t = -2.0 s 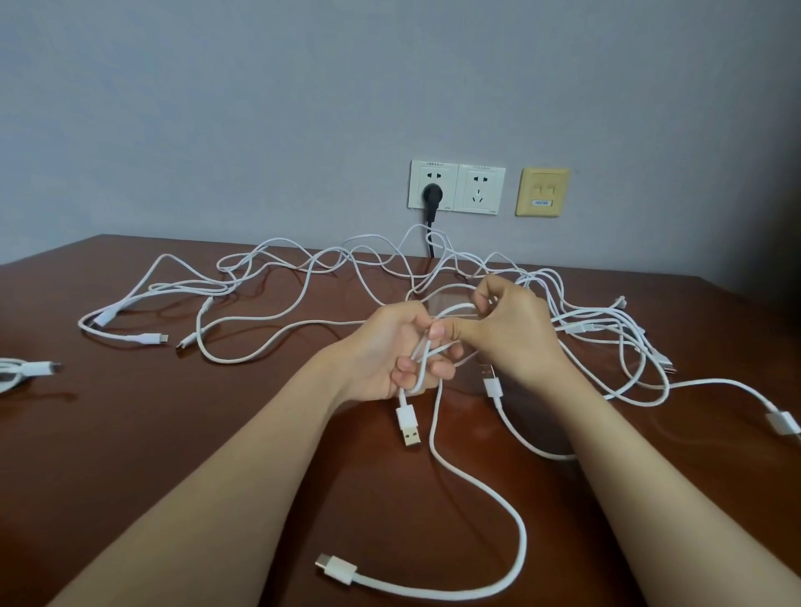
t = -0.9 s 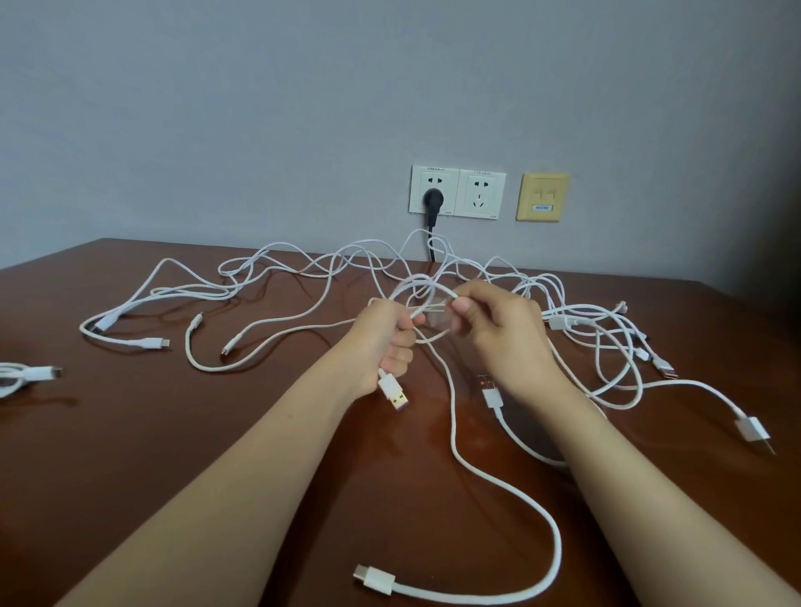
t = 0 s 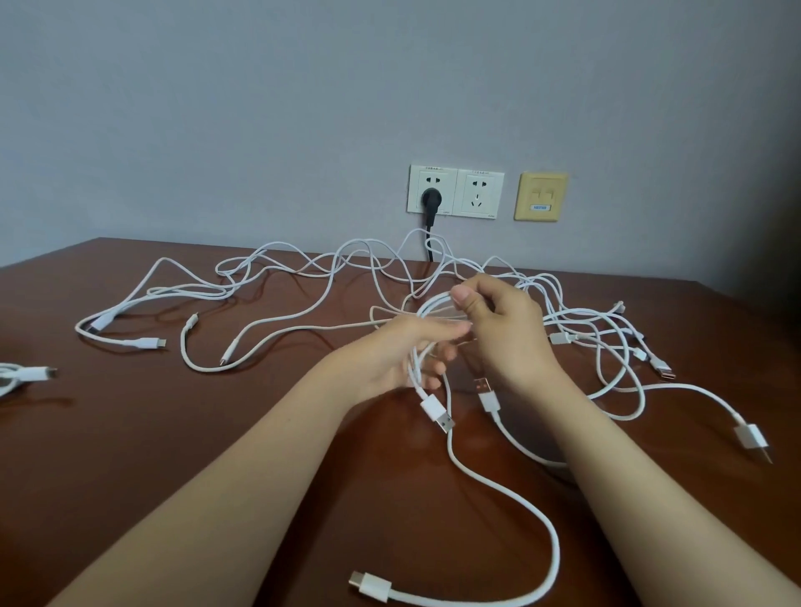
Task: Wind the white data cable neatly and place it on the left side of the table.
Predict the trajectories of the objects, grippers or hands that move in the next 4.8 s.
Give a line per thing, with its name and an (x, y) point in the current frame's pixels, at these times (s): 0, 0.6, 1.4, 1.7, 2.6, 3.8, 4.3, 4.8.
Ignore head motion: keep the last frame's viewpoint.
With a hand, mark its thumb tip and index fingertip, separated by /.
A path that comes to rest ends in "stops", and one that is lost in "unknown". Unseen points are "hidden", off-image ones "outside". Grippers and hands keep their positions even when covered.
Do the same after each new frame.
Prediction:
white USB data cable: (425, 332) (422, 331) (421, 313) (423, 310) (384, 305) (415, 338) (394, 309) (410, 308)
left hand: (472, 331)/(473, 341) (452, 332)/(444, 343) (429, 285)/(454, 294) (434, 285)/(452, 300) (373, 273)/(391, 281) (470, 346)/(454, 353) (416, 276)/(422, 298) (428, 280)/(445, 295)
right hand: (455, 284)/(451, 310) (443, 293)/(436, 310) (451, 298)/(451, 297) (437, 308)/(442, 311) (419, 312)/(436, 320) (418, 323)/(463, 315) (440, 310)/(444, 339) (446, 295)/(444, 330)

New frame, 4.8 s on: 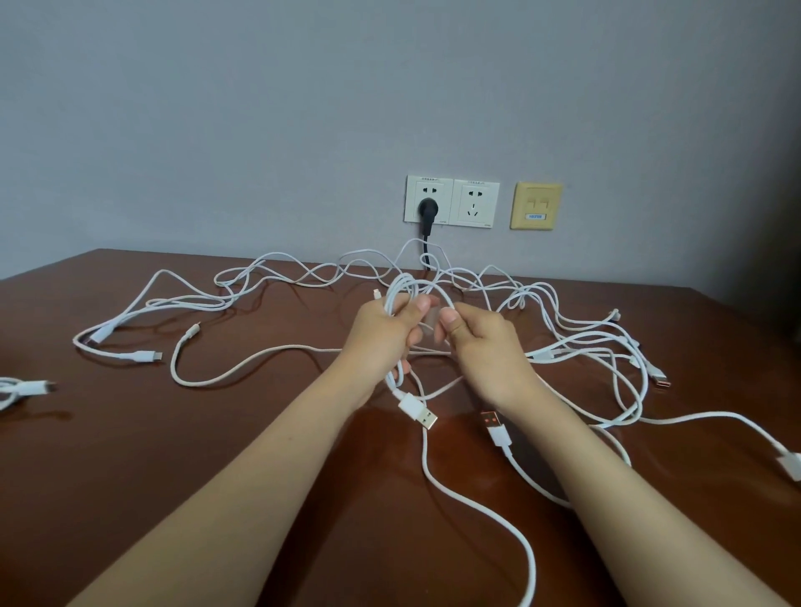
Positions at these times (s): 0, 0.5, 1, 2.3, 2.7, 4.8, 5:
white USB data cable: (407, 319) (419, 314) (371, 311) (402, 351) (397, 329) (456, 340) (459, 349)
left hand: (424, 292)/(441, 306) (428, 298)/(441, 314) (366, 275)/(382, 286) (469, 320)/(420, 356) (450, 325)/(450, 334) unknown
right hand: (442, 306)/(440, 341) (421, 335)/(428, 372) (428, 330)/(431, 366) (400, 365)/(433, 335) (442, 308)/(415, 331) (491, 286)/(492, 322) (492, 285)/(505, 326)

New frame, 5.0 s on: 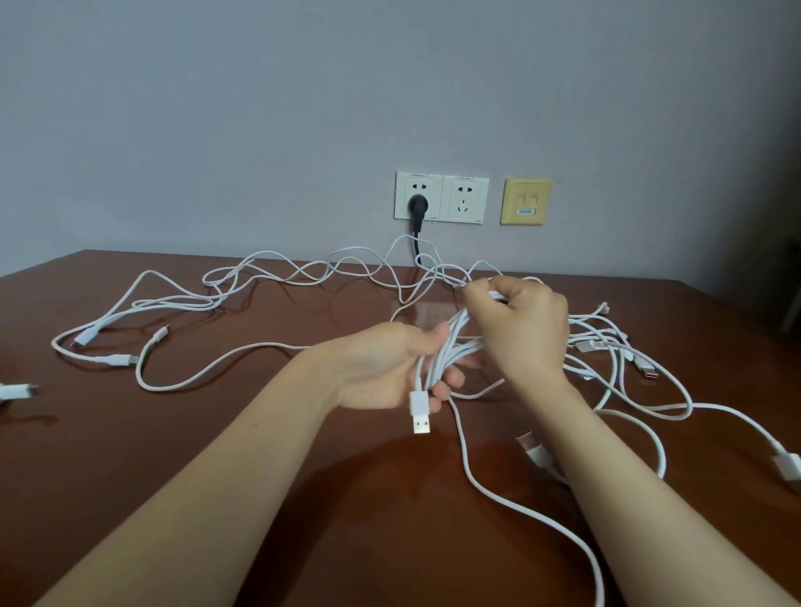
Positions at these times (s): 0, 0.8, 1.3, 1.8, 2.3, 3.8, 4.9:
white USB data cable: (448, 344) (451, 335) (445, 291) (416, 303) (457, 353) (422, 363) (451, 298)
left hand: (450, 331)/(458, 363) (434, 338)/(426, 357) (430, 293)/(445, 317) (399, 310)/(399, 315) (428, 345)/(451, 345) (391, 357)/(396, 344) (431, 294)/(432, 282)
right hand: (479, 280)/(493, 320) (477, 292)/(492, 314) (439, 300)/(428, 325) (410, 303)/(409, 310) (441, 321)/(449, 321) (405, 347)/(423, 353) (446, 299)/(439, 294)

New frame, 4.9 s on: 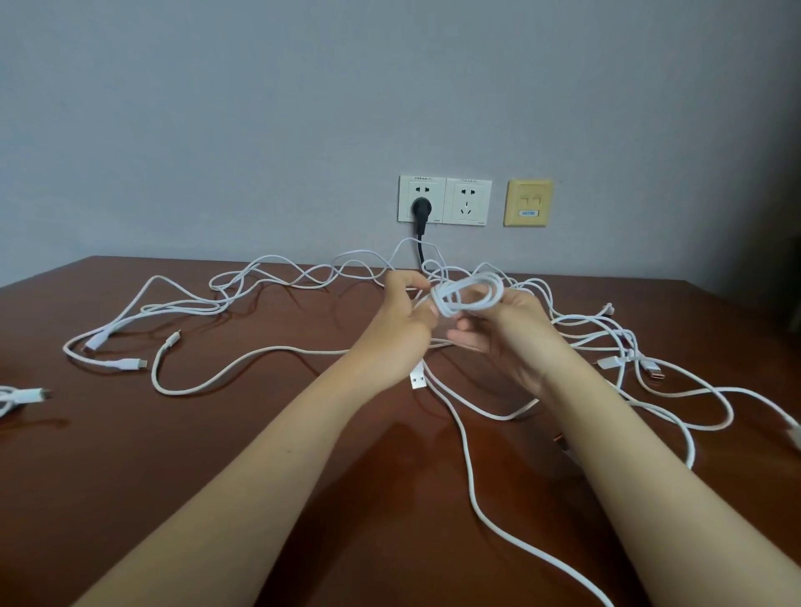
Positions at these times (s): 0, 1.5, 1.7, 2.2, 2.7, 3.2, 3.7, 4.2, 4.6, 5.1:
white USB data cable: (456, 300) (436, 305) (439, 306) (450, 318) (438, 317) (441, 304) (442, 310) (424, 318) (414, 313) (373, 320)
left hand: (436, 297)/(436, 284) (439, 287)/(452, 294) (432, 298)/(448, 298) (442, 305)/(472, 287) (436, 289)/(447, 278) (428, 274)/(443, 248) (431, 282)/(437, 273) (409, 295)/(404, 279) (389, 296)/(388, 285) (376, 323)/(356, 292)
right hand: (450, 302)/(443, 296) (432, 292)/(437, 302) (428, 296)/(435, 310) (438, 304)/(428, 309) (435, 291)/(421, 299) (437, 282)/(428, 281) (431, 280)/(432, 286) (430, 307)/(425, 293) (416, 305)/(418, 297) (384, 309)/(386, 312)

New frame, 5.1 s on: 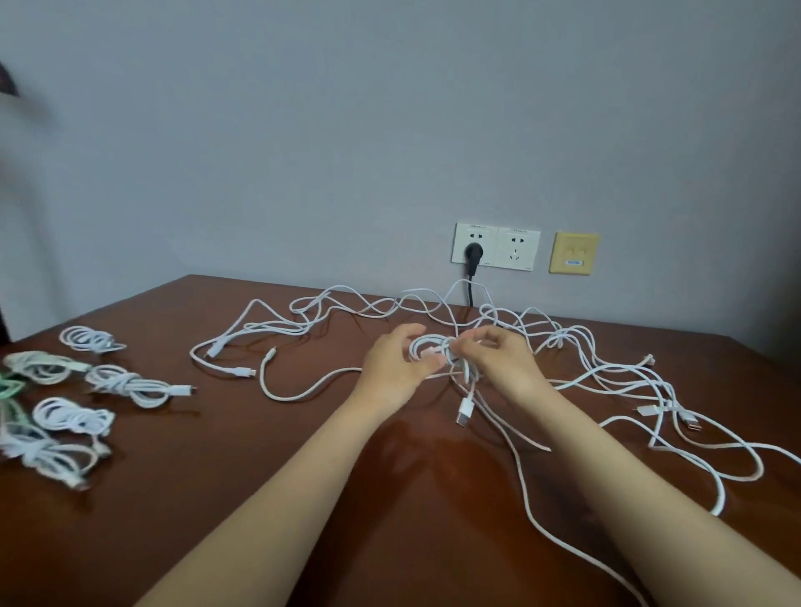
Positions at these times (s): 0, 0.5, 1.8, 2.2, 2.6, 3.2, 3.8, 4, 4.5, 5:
white USB data cable: (446, 355) (311, 352) (188, 350) (185, 350) stops
white USB data cable: (518, 466) (518, 466) (518, 466) (518, 466) (518, 466) (518, 466) (482, 420) (488, 388) (452, 357) (451, 365)
left hand: (444, 357)/(427, 329) (320, 355)/(319, 314) (164, 345)/(195, 329) (204, 326)/(235, 313) (280, 354)/(309, 360) (418, 405)/(444, 426) (489, 430)/(478, 445) (452, 414)/(468, 429) (412, 330)/(429, 336) (418, 334)/(450, 335)
right hand: (451, 346)/(455, 349) (312, 327)/(308, 340) (239, 355)/(226, 357) (275, 335)/(257, 333) (387, 367)/(363, 372) (508, 508)/(546, 507) (495, 381)/(482, 396) (498, 385)/(498, 381) (467, 368)/(469, 380) (455, 378)/(459, 399)

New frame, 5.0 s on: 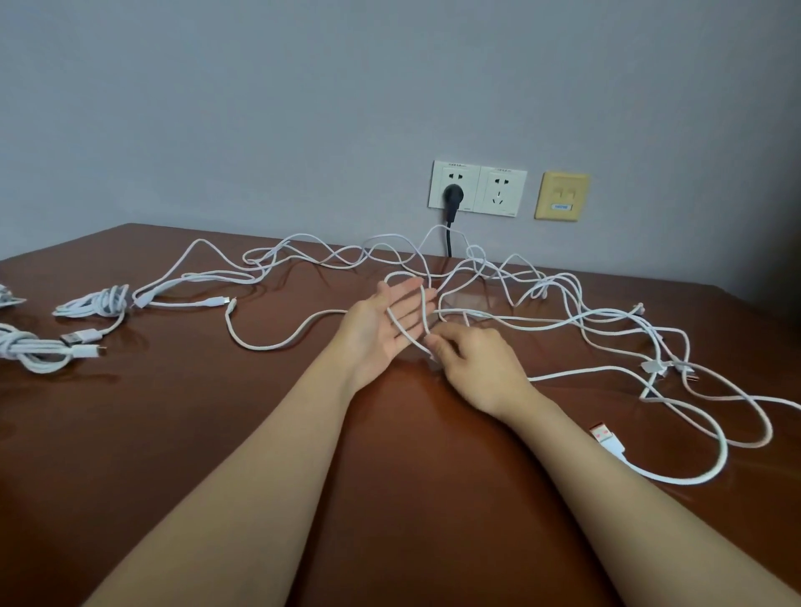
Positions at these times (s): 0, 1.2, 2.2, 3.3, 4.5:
white USB data cable: (424, 315) (418, 324) (433, 346) (427, 323) (457, 323)
left hand: (385, 280)/(423, 281) (408, 314)/(426, 320) (435, 350)/(461, 345) (432, 280)/(437, 326) (472, 331)/(467, 356)
right hand: (429, 330)/(433, 353) (430, 315)/(438, 337) (439, 314)/(442, 320) (430, 313)/(468, 310) (475, 295)/(480, 294)

